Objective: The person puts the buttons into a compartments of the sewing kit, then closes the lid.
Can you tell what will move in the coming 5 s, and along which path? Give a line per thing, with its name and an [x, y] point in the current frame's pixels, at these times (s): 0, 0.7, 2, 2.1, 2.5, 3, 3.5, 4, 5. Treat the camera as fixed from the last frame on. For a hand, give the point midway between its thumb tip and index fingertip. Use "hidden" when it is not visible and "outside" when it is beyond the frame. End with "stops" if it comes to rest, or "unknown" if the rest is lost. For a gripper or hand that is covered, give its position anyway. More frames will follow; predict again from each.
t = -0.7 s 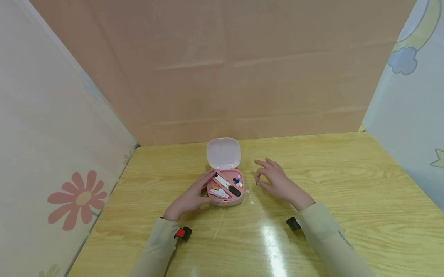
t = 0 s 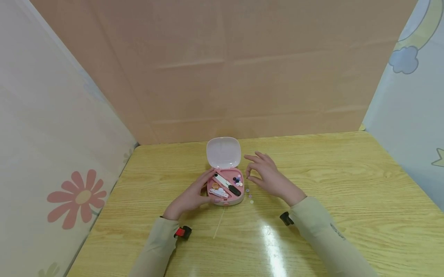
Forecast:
right hand: [253, 181] [243, 180] [239, 179] [239, 178] [239, 178] [244, 179] [253, 181] [255, 183] [252, 191]

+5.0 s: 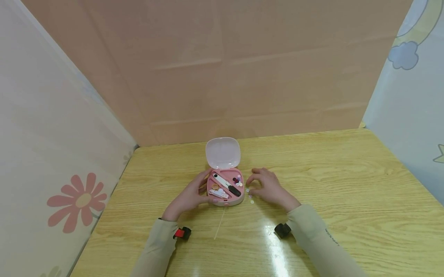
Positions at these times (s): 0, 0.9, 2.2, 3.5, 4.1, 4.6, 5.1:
small white button: [248, 191] [248, 192] [249, 192] [253, 185] [250, 179] [245, 178] [242, 179]
right hand: [253, 191] [253, 193] [255, 195] [258, 187] [254, 181] [248, 180] [245, 181]

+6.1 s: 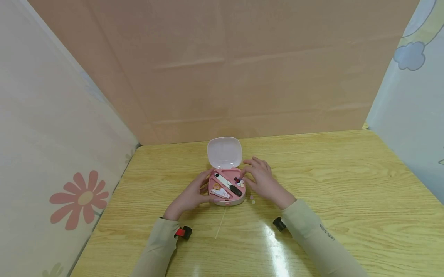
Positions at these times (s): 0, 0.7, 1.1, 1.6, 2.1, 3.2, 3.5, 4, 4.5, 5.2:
right hand: [245, 180] [249, 180] [253, 181] [258, 182] [261, 185] [261, 188] [261, 190] [260, 194] [257, 196] [256, 201]

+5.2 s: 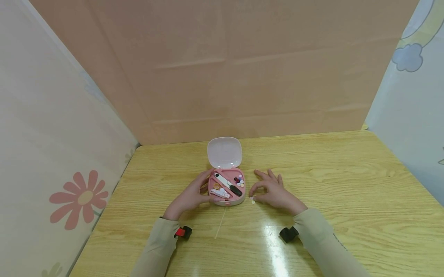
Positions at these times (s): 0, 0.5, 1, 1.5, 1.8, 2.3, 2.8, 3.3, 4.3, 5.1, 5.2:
small pink button: [253, 198] [251, 198] [250, 201] [251, 200] [252, 199] [254, 197] [256, 192] [255, 188] [244, 179] hidden hidden
right hand: [256, 201] [255, 201] [254, 203] [256, 203] [257, 203] [259, 200] [261, 196] [260, 191] [249, 181] [244, 180] [243, 180]

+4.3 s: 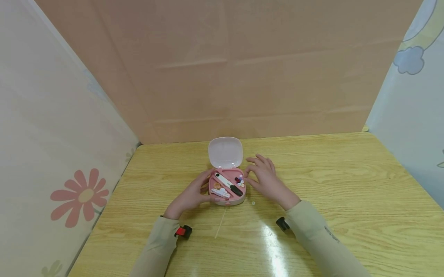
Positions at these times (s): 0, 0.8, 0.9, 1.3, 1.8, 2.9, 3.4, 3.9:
right hand: [249, 181] [244, 180] [244, 180] [243, 180] [244, 180] [254, 184] [258, 189] [258, 193]

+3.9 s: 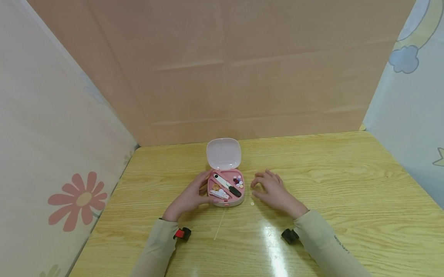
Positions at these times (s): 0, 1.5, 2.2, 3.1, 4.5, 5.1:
small pale yellow button: [252, 203] [252, 203] [252, 203] [253, 203] [250, 187] [243, 181]
right hand: [257, 193] [254, 202] [256, 205] [258, 206] [256, 190] [247, 185]

